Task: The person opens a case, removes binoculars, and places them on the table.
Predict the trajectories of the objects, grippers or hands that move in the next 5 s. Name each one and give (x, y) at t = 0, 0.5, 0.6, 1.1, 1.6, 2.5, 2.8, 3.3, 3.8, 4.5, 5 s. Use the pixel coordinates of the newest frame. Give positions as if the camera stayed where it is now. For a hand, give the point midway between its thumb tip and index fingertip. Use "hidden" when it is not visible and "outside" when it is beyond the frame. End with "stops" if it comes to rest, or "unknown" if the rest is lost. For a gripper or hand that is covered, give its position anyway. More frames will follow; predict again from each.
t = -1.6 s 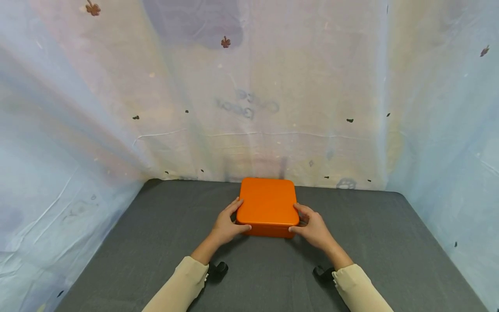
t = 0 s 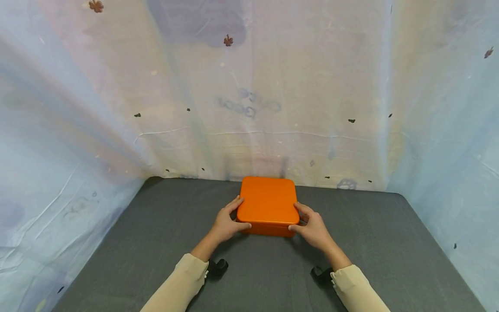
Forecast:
orange square case lid: (268, 200) (268, 200) (269, 200) (269, 200) (269, 200) (269, 199) (269, 198) (269, 199) (267, 194) (261, 193) (252, 191)
left hand: (244, 211) (244, 211) (244, 211) (244, 211) (245, 210) (244, 209) (245, 209) (244, 207) (242, 204) (234, 204) (225, 204)
right hand: (289, 216) (289, 215) (289, 215) (289, 215) (289, 214) (289, 213) (289, 213) (289, 212) (288, 208) (282, 205) (274, 203)

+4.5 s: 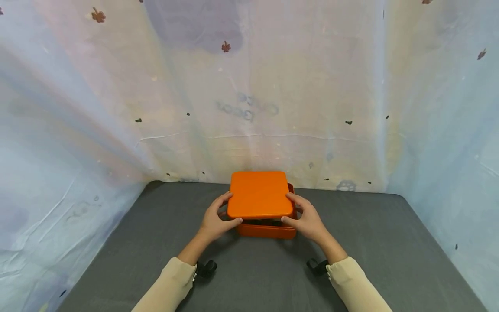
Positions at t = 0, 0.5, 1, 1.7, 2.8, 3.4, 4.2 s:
orange square case lid: (260, 195) (251, 193) (242, 193) (223, 196) (202, 208) (199, 213) (199, 218)
left hand: (234, 207) (225, 206) (215, 207) (195, 213) (173, 226) (171, 229) (172, 235)
right hand: (281, 207) (273, 205) (264, 203) (245, 206) (222, 217) (219, 221) (218, 226)

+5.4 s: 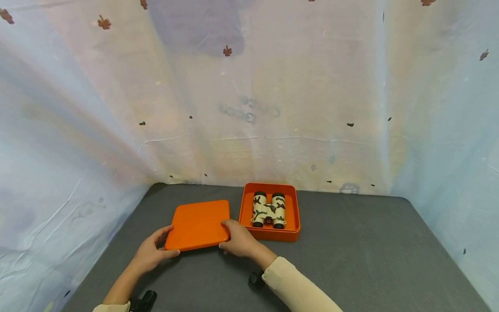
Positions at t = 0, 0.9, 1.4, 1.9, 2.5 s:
left hand: (172, 239) (172, 244) (172, 245) (174, 225) (206, 213)
right hand: (216, 234) (215, 240) (215, 243) (224, 251) (245, 250)

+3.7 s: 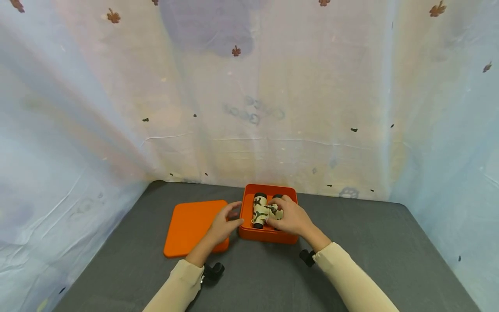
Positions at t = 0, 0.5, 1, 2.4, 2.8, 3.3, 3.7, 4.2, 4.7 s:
camouflage binoculars: (268, 211) (268, 211) (269, 211) (268, 211) (268, 210) (268, 209) (269, 208) (273, 204) (281, 201)
right hand: (264, 214) (264, 212) (263, 214) (264, 215) (263, 214) (263, 212) (264, 209) (268, 205) (276, 203)

